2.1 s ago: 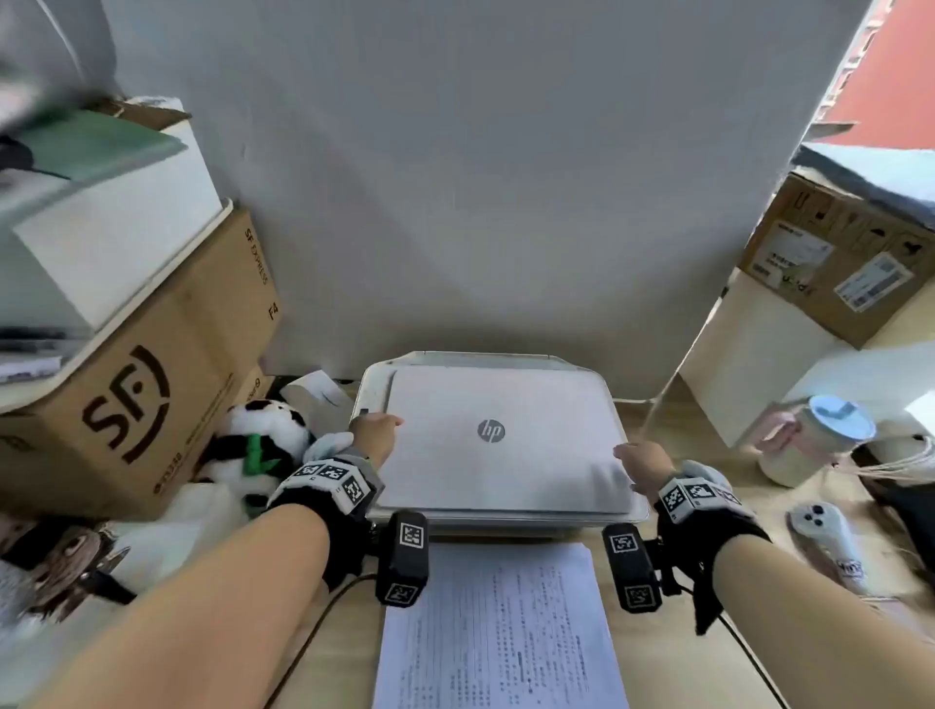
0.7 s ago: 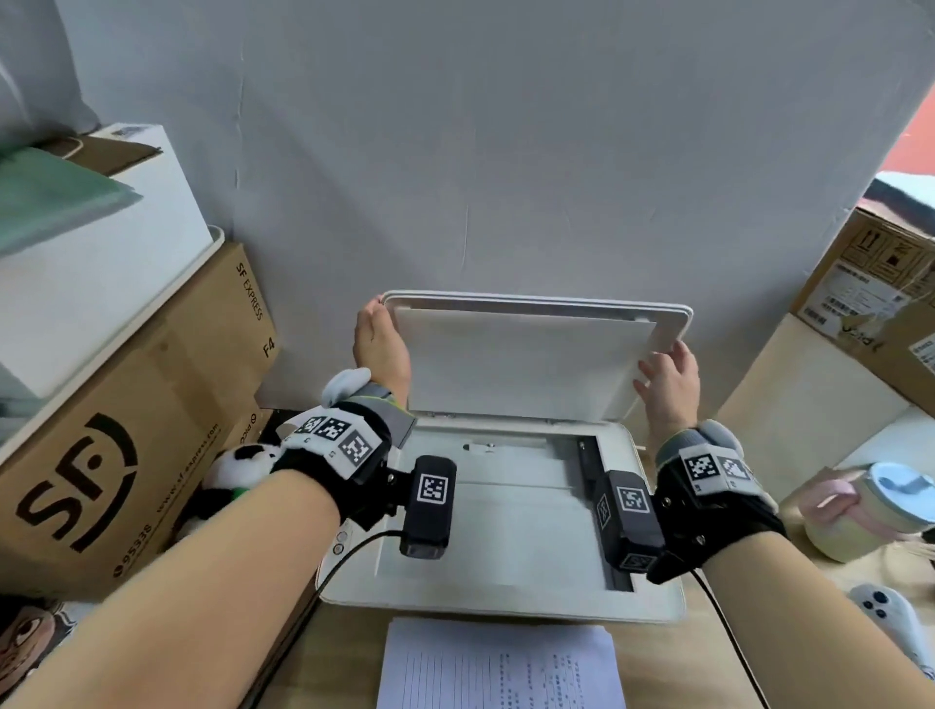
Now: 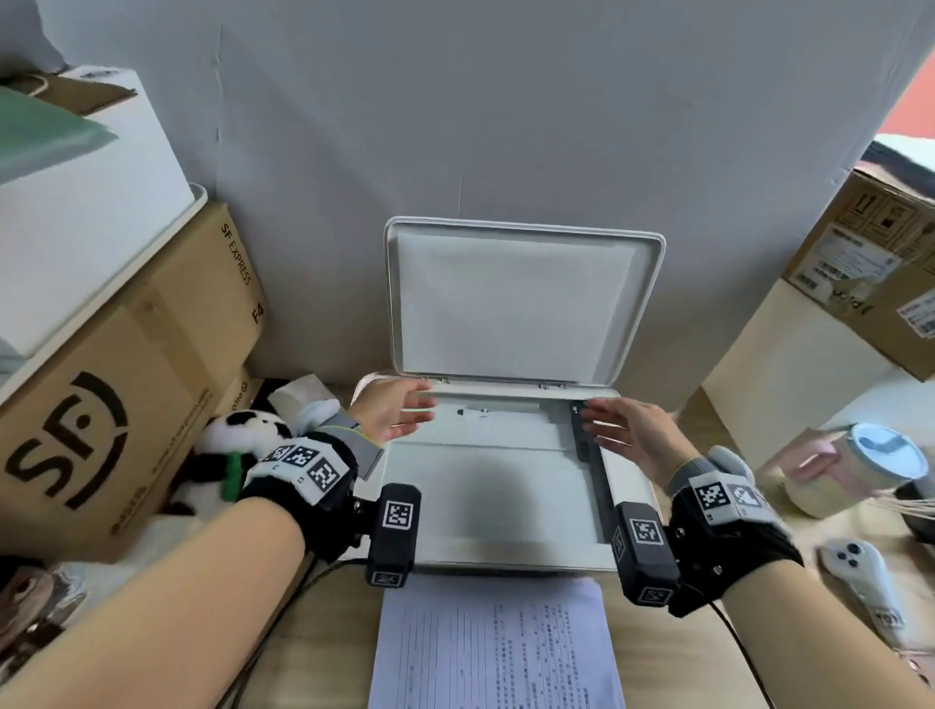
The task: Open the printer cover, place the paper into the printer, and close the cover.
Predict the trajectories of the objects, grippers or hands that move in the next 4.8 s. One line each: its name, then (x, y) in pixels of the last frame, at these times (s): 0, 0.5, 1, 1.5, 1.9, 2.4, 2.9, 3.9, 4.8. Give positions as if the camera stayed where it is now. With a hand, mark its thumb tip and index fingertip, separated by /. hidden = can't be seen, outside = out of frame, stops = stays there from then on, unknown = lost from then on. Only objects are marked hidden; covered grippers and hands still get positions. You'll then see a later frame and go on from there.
paper sheet with text and ruled lines: (494, 648) (494, 648) (494, 648) (494, 648) (502, 689) (511, 692) (514, 689) (524, 388) (493, 464)
left hand: (423, 384)/(433, 387) (422, 602)/(432, 630) (384, 623)/(384, 628) (383, 635)/(381, 646) (381, 655)/(373, 633) (405, 654)/(384, 641) (389, 649)/(378, 634) (361, 353)/(392, 382) (408, 483)/(407, 469)
right hand: (602, 402)/(583, 403) (574, 625)/(554, 641) (615, 663)/(602, 674) (605, 658)/(605, 647) (611, 654)/(617, 646) (621, 656)/(625, 647) (633, 658)/(625, 646) (688, 399)/(663, 416) (581, 484)/(572, 473)

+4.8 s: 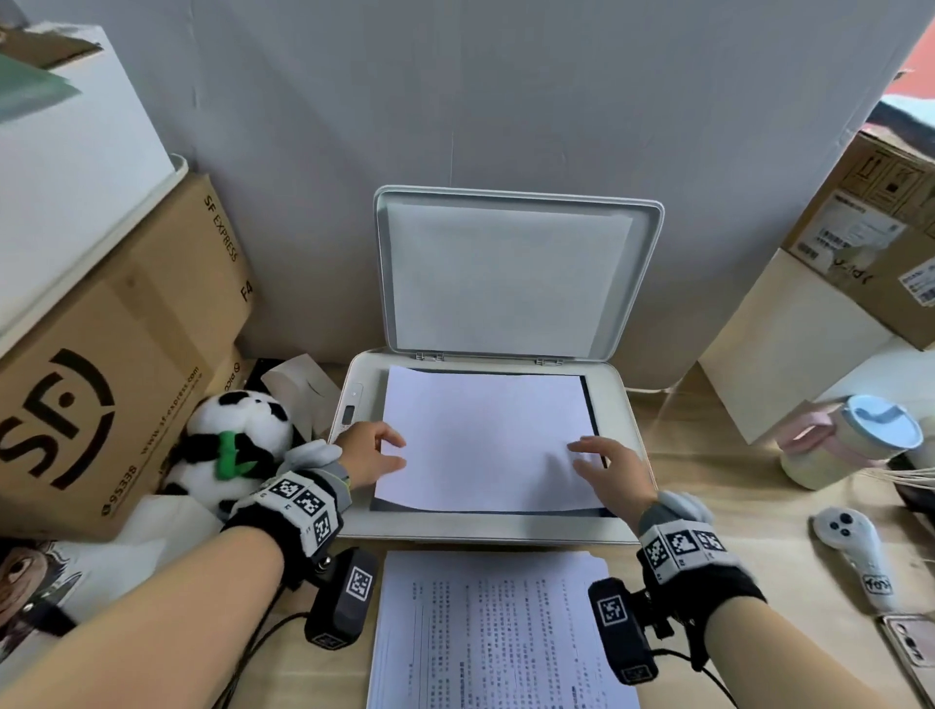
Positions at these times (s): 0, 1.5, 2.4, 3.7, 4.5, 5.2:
white HP printer cover: (511, 276) (512, 274) (499, 429) (498, 437) stops
paper sheet with text and ruled lines: (488, 440) (492, 463) stops
left hand: (403, 460)/(402, 446) (398, 278)/(358, 248) (334, 408)/(339, 421) (313, 498)/(315, 477) (318, 519)/(305, 484) (318, 517)/(306, 485)
right hand: (576, 458)/(567, 447) (606, 417)/(605, 404) (665, 455)/(662, 471) (659, 513)/(640, 497) (653, 518)/(654, 491) (658, 517)/(656, 492)

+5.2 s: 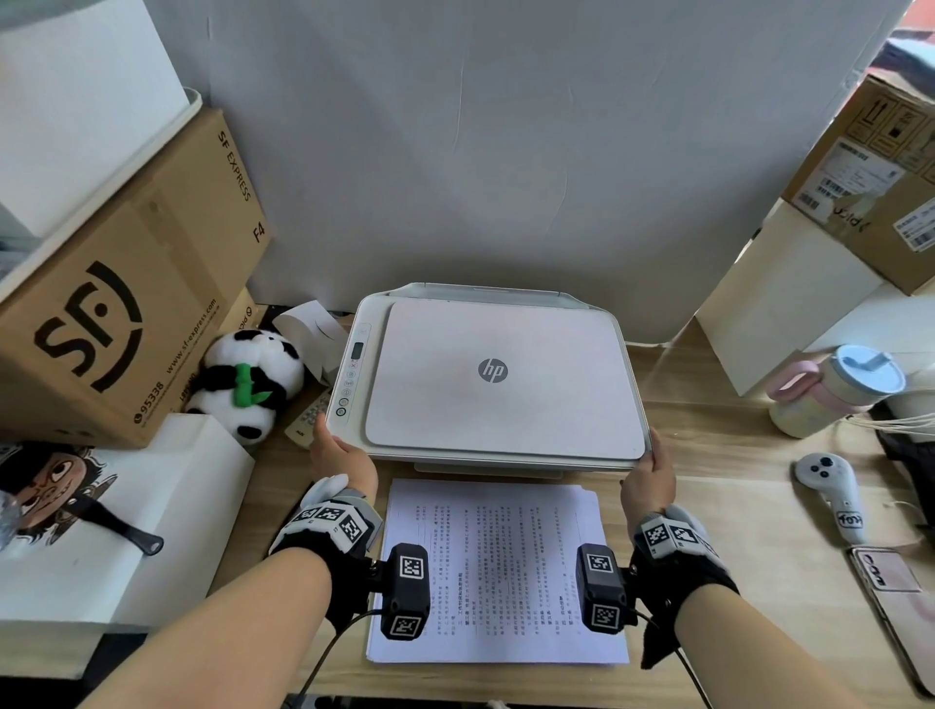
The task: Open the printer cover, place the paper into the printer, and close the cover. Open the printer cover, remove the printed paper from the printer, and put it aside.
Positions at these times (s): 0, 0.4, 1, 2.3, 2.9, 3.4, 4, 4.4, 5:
white HP printer cover: (498, 377) (498, 377) (498, 377) (502, 358) (519, 227) (514, 216) stops
paper sheet with text and ruled lines: (493, 411) (493, 411) (493, 411) (493, 411) (496, 380) (498, 384) (497, 390) (491, 368) (499, 378)
left hand: (330, 439)/(318, 411) (330, 440)/(318, 412) (330, 441)/(317, 413) (363, 357)/(359, 382) (386, 176)/(401, 188) (396, 272)/(401, 277) (405, 364)/(402, 366) (397, 350)/(401, 345) (378, 353)/(401, 349)
right hand: (647, 450)/(646, 429) (647, 452)/(649, 429) (646, 451)/(647, 429) (653, 451)/(656, 435) (578, 387)/(600, 374) (576, 399)/(601, 366) (589, 408)/(593, 384) (607, 382)/(618, 373) (601, 388)/(601, 363)

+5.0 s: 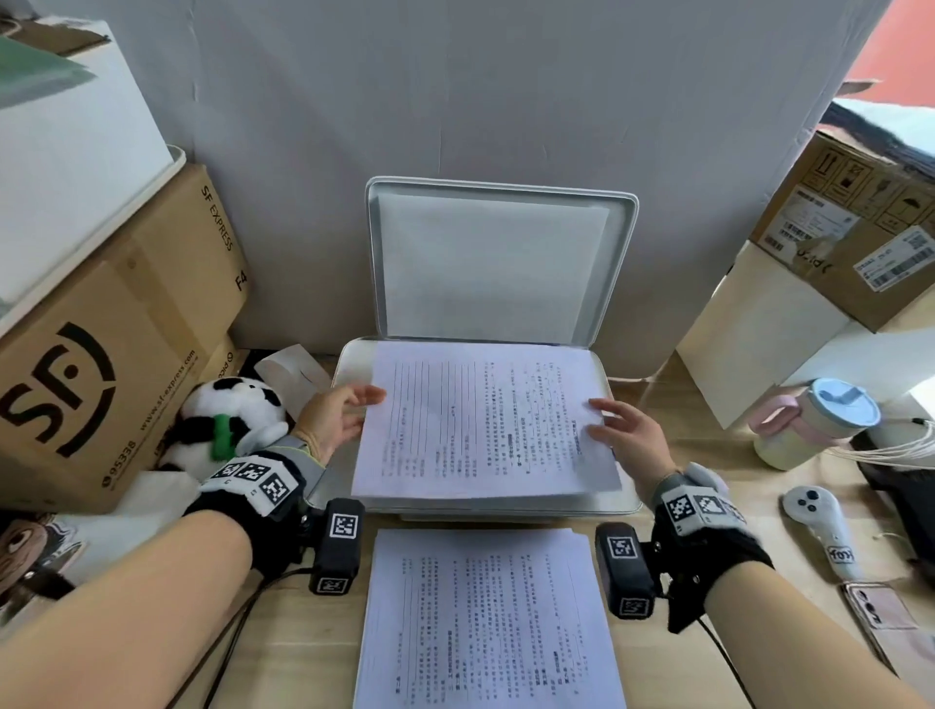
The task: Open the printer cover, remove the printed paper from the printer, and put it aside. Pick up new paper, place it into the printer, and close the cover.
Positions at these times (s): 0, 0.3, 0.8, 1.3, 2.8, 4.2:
paper sheet with text and ruled lines: (485, 420) (493, 466) (617, 410) (725, 504) (668, 542) (668, 542)
paper sheet with dense text: (485, 623) (485, 623) (485, 623) (485, 623) (485, 624) (515, 580)
left hand: (360, 402)/(384, 397) (385, 455)/(390, 419) (428, 420)/(452, 447) (451, 546)/(457, 567) (373, 563)/(385, 567) (406, 517)/(390, 529)
right hand: (586, 431)/(585, 405) (593, 465)/(593, 466) (659, 482)/(661, 493) (706, 559)/(691, 585) (595, 577)/(591, 577) (624, 517)/(619, 515)

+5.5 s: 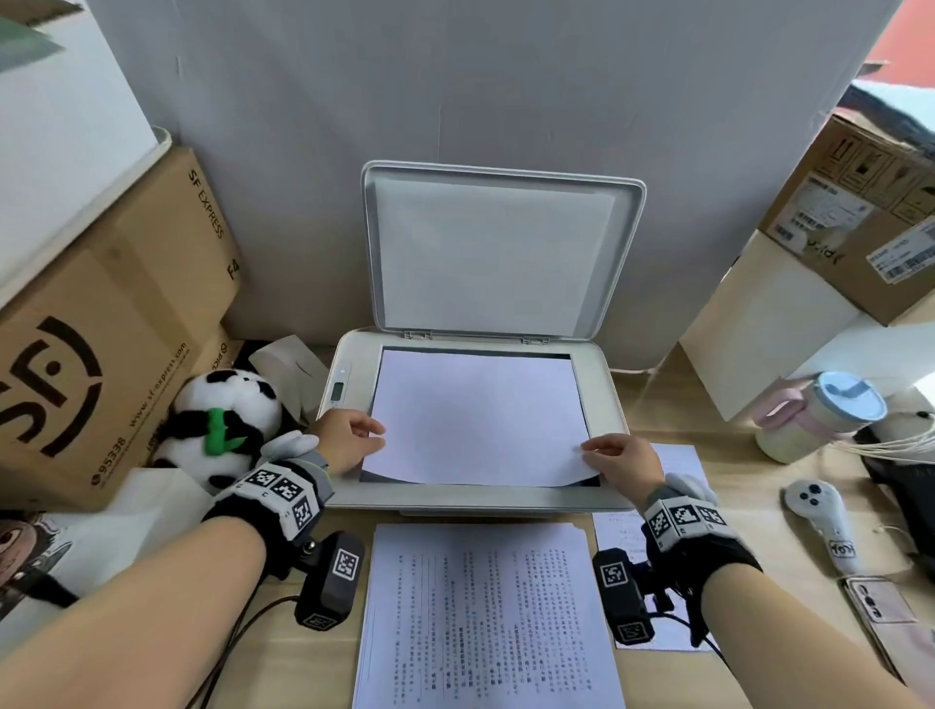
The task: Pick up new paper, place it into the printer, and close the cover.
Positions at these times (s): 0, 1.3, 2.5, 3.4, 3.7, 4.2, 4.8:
white HP printer cover: (495, 253) (495, 253) (499, 284) (486, 408) stops
paper sheet with dense text: (478, 417) (477, 413) (479, 440) stops
left hand: (381, 441)/(382, 435) (423, 445)/(411, 401) (340, 278)/(354, 279) (313, 409)/(320, 412) (328, 410)/(329, 430) (321, 414)/(328, 425) (303, 466)/(309, 448)
right hand: (586, 456)/(579, 450) (544, 447)/(559, 412) (625, 409)/(609, 401) (643, 441)/(635, 437) (626, 444)/(630, 436) (630, 447)/(628, 443) (646, 485)/(638, 472)

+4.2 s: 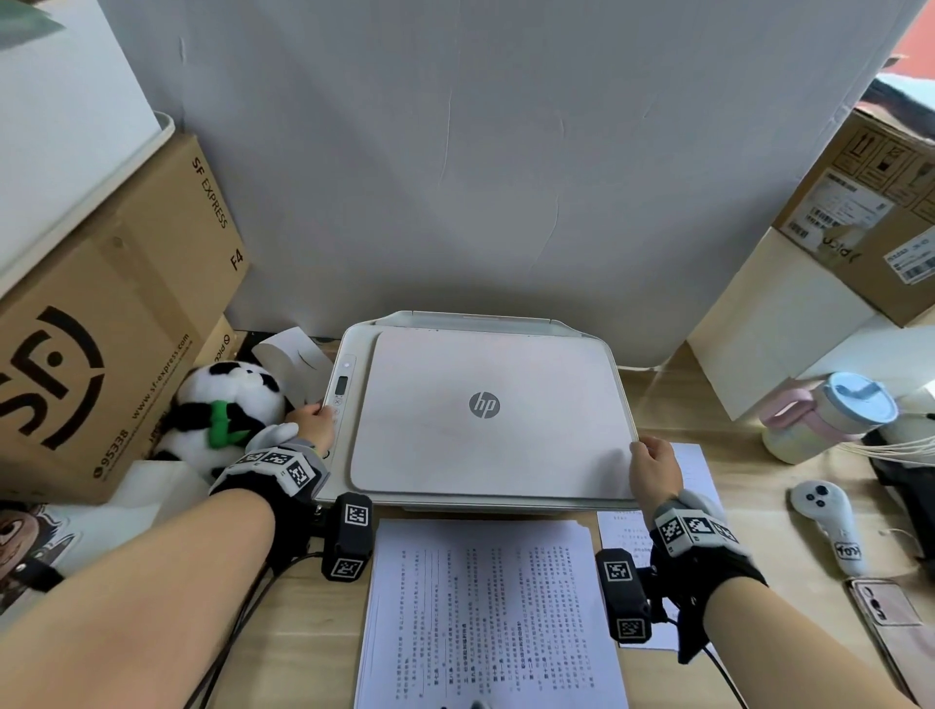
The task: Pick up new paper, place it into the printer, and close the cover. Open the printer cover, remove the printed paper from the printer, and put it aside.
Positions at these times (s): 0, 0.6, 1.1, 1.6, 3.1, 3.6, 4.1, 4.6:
white HP printer cover: (489, 411) (489, 411) (489, 411) (489, 411) (489, 411) (489, 411) (491, 412) (493, 390)
left hand: (324, 409)/(331, 420) (306, 461)/(312, 443) (310, 482)/(303, 445) (309, 487)/(300, 451) (310, 485)/(301, 451) (304, 482)/(301, 448) (351, 436)/(355, 436) (346, 390)/(349, 405)
right hand: (637, 447)/(634, 442) (653, 485)/(644, 472) (650, 486)/(644, 470) (648, 487)/(643, 469) (649, 487)/(645, 471) (649, 487)/(645, 471) (650, 488)/(647, 472) (663, 475)/(646, 463)

